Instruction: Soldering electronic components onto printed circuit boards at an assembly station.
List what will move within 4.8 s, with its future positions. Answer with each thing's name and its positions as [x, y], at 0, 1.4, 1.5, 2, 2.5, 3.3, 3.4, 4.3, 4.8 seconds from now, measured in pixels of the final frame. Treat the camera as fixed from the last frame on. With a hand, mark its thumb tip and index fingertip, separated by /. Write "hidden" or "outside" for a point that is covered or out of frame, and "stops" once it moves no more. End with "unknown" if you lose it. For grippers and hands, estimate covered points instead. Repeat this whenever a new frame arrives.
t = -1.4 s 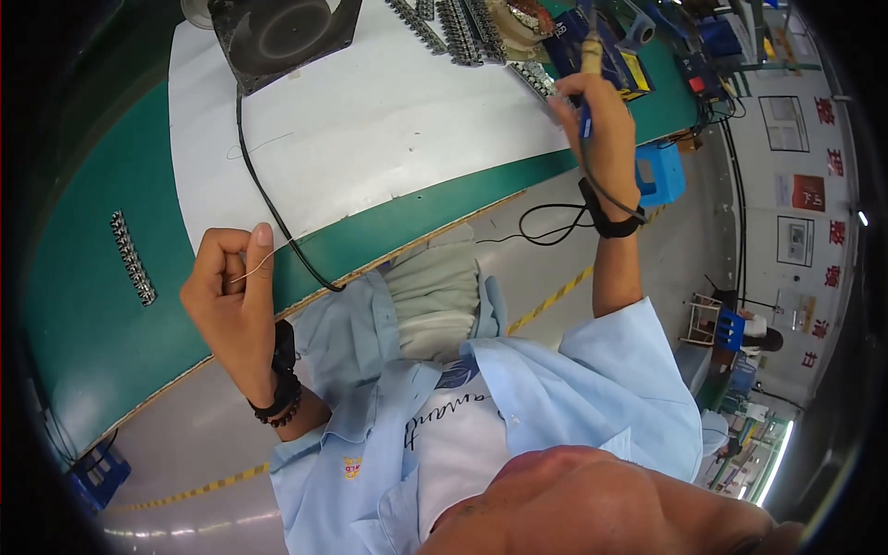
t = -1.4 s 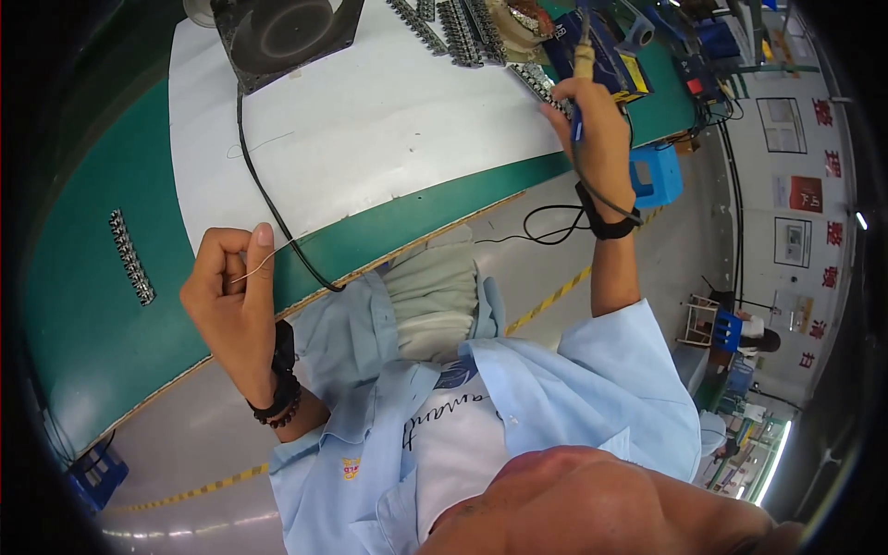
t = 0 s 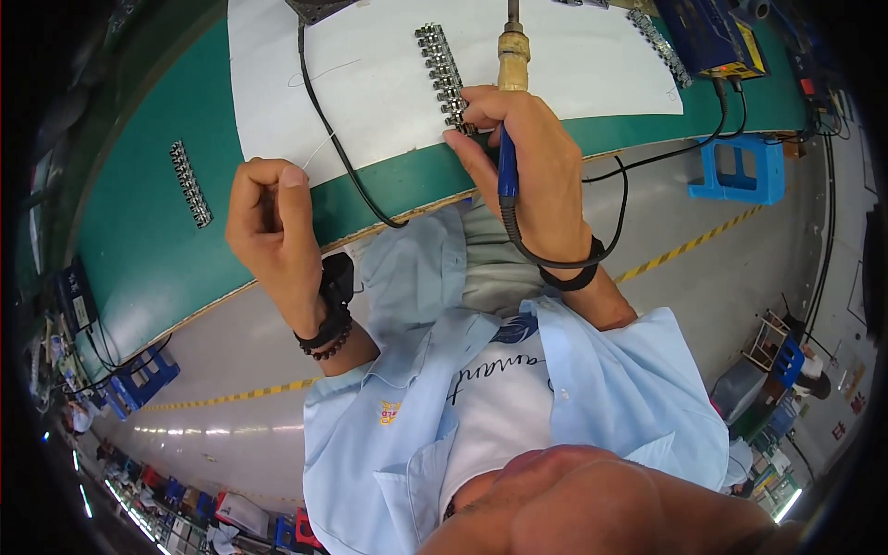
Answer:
soldering iron with blue handle: [513, 72] [596, 125] [585, 103] [465, 106] [581, 50] [548, 76] [539, 80] [523, 77] [515, 79]
thin solder wire: [309, 160] [467, 201] [351, 216] [301, 180] [356, 124] [362, 152] [362, 151] [366, 150] [363, 142]
circuit board strip with metal components: [444, 78] [425, 82] [425, 82] [419, 92] stops
left hand: [293, 164]/[294, 183] [386, 236]/[375, 237] [321, 239]/[320, 240] [263, 218]/[265, 218] [335, 163]/[321, 174] [350, 194]/[331, 206] [354, 193]/[332, 205] [355, 194]/[334, 204] [350, 187]/[330, 196]
right hand: [465, 135]/[479, 115] [552, 164]/[566, 157] [537, 152]/[551, 142] [447, 162]/[451, 154] [551, 93]/[543, 67] [572, 115]/[567, 59] [573, 105]/[566, 58] [551, 87]/[545, 55] [546, 92]/[535, 62]

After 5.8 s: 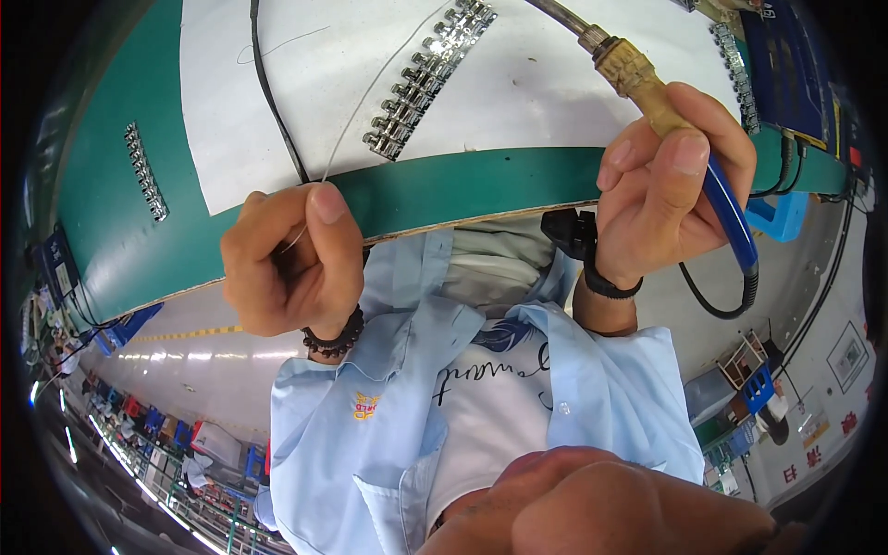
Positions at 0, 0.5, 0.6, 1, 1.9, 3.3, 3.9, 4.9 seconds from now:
soldering iron with blue handle: [649, 100] [632, 99] [629, 96] [621, 92] [625, 107] [616, 121] [598, 105] [594, 115]
thin solder wire: [355, 111] [370, 122] [368, 123] [366, 122] [367, 124] [367, 113] [371, 117] [370, 122]
left hand: [333, 180]/[310, 197] [342, 172]/[319, 190] [341, 172]/[320, 189] [341, 170]/[319, 187] [342, 175]/[320, 197] [340, 171]/[316, 191] [347, 164]/[329, 183] [349, 166]/[329, 184]
right hand: [685, 140]/[685, 94] [683, 129]/[661, 84] [679, 125]/[654, 80] [666, 108]/[656, 78] [674, 133]/[659, 95] [650, 161]/[647, 112] [634, 127]/[639, 93] [625, 139]/[639, 105]

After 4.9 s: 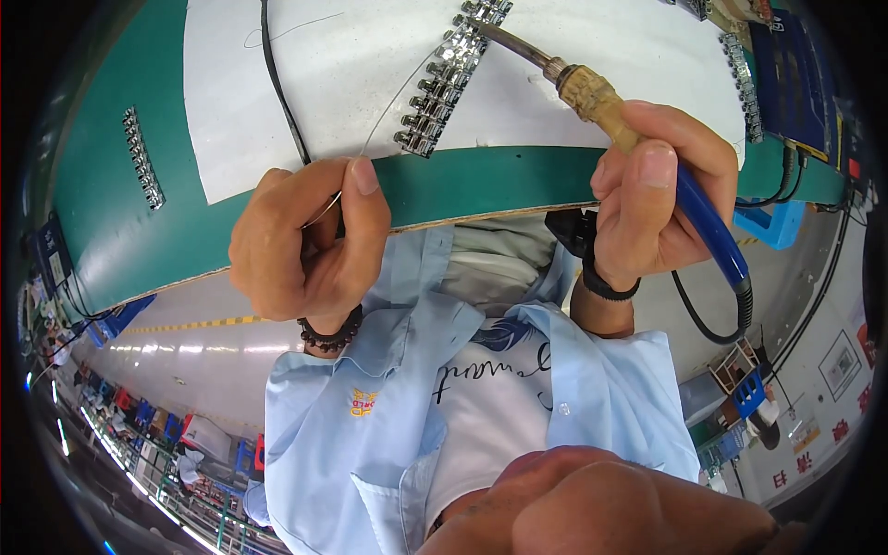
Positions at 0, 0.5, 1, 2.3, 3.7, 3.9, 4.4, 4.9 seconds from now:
soldering iron with blue handle: [612, 118] [626, 131] [607, 123] [603, 135] [618, 151] [608, 149] [595, 143] [606, 151]
left hand: [360, 156]/[339, 174] [357, 157]/[340, 176] [361, 150]/[348, 166] [368, 148]/[354, 165] [375, 143]/[360, 159] [376, 143]/[360, 158] unknown
right hand: [642, 143]/[656, 111] [660, 157]/[669, 123] [644, 143]/[650, 109] [641, 163]/[644, 123] [672, 194]/[654, 144] [663, 190]/[648, 140] [639, 178]/[630, 132] unknown

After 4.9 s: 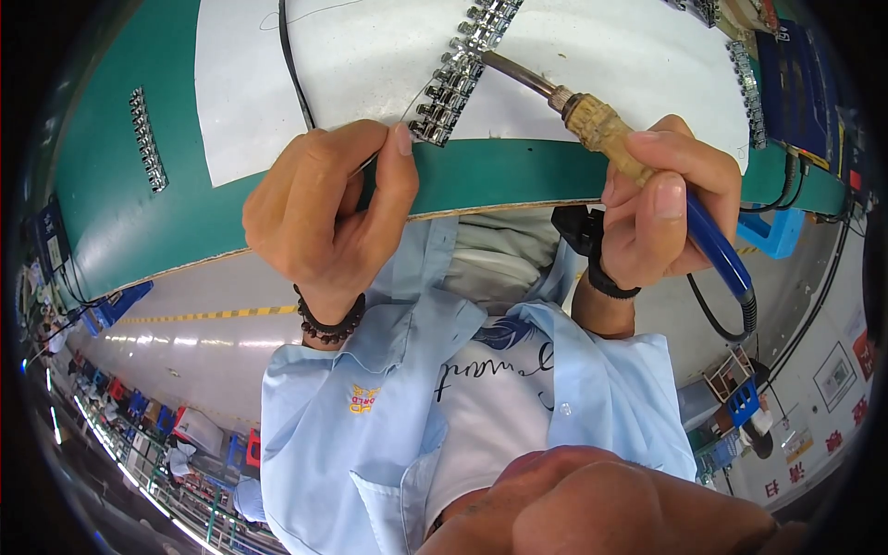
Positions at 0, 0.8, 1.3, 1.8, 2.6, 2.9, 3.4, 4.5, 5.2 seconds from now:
soldering iron with blue handle: [616, 146] [631, 160] [598, 150] [609, 159] [623, 151] [609, 148] [605, 146] [608, 150] [626, 165]
thin solder wire: [413, 101] [416, 103] [414, 99] [395, 103] [330, 86] [345, 104] [380, 92] [412, 108] [408, 104]
left hand: [389, 130]/[377, 139] [391, 131]/[379, 141] [393, 128]/[384, 136] [383, 127]/[371, 136] [313, 136]/[295, 140] [332, 128]/[315, 136] [351, 132]/[342, 142] [390, 135]/[389, 138] [386, 133]/[383, 136]

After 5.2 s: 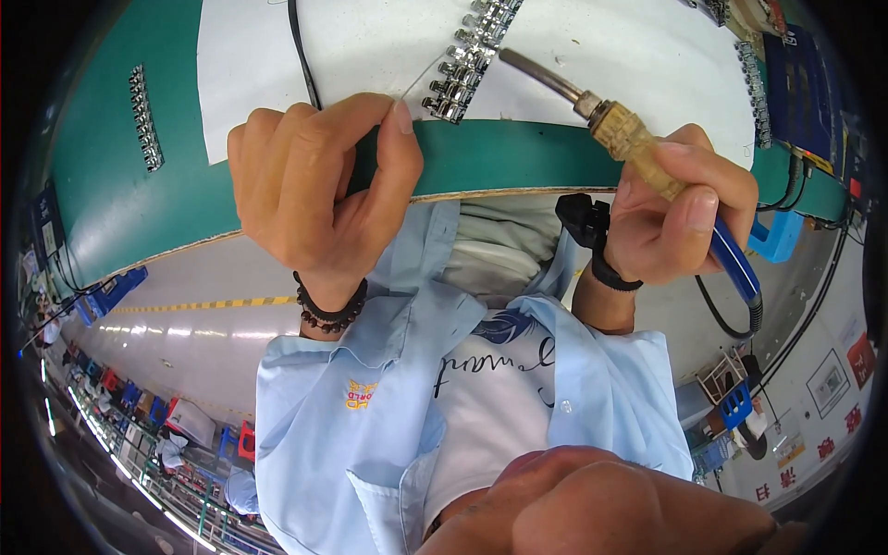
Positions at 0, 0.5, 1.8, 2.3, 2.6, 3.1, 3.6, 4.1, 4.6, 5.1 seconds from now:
soldering iron with blue handle: [640, 153] [612, 145] [611, 150] [619, 158] [608, 150] [621, 150] [609, 147] [627, 161] [606, 161] [597, 169]
left hand: [390, 112]/[387, 114] [398, 112]/[397, 114] [408, 108]/[407, 102] [407, 97]/[403, 98] [399, 98]/[391, 100] [389, 106]/[380, 107] [384, 96]/[377, 101] [398, 110]/[397, 116] [399, 108]/[397, 112] [404, 99]/[401, 103]
right hand: [704, 198]/[679, 143] [671, 187]/[650, 136] [668, 187]/[648, 140] [667, 196]/[651, 148] [658, 186]/[643, 137] [684, 198]/[660, 139] [666, 189]/[646, 138] [699, 203]/[662, 144] [663, 202]/[639, 148] [644, 222]/[626, 155]

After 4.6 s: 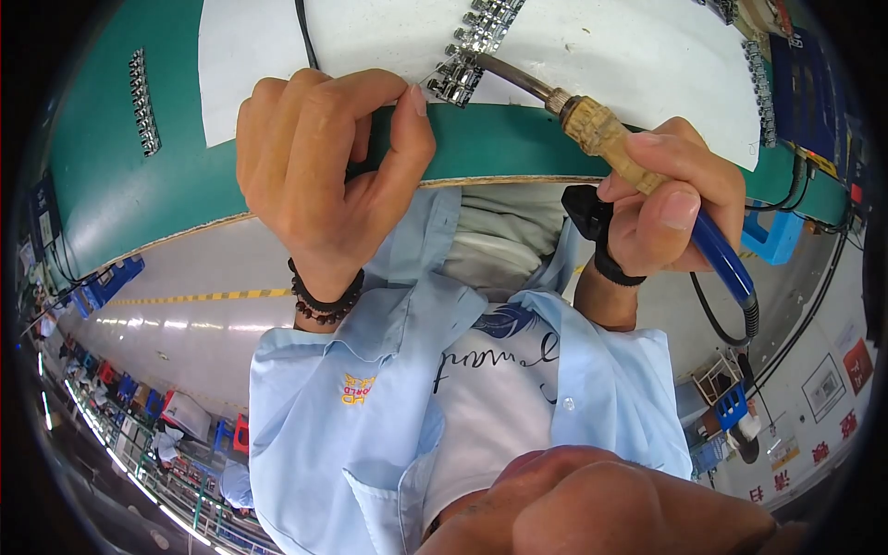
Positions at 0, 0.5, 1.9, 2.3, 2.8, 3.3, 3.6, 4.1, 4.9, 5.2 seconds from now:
soldering iron with blue handle: [613, 150] [604, 158] [607, 161] [627, 162] [616, 191] [598, 174] [594, 172] [608, 173] [643, 165] [619, 165]
thin solder wire: [426, 79] [431, 76] [438, 74] [407, 61] [424, 92] [427, 84] [429, 79] [414, 78] [386, 78] [406, 84]
left hand: [402, 93]/[400, 96] [407, 84]/[405, 86] [413, 85]/[412, 89] [396, 79]/[384, 86] [401, 99]/[399, 109] unknown
right hand: [671, 192]/[647, 137] [652, 212]/[633, 144] [665, 230]/[642, 142] [685, 228]/[646, 142] [677, 276]/[628, 179] [658, 239]/[628, 159] [657, 236]/[628, 156] [680, 227]/[641, 155] [702, 225]/[663, 152] [661, 241]/[642, 153]

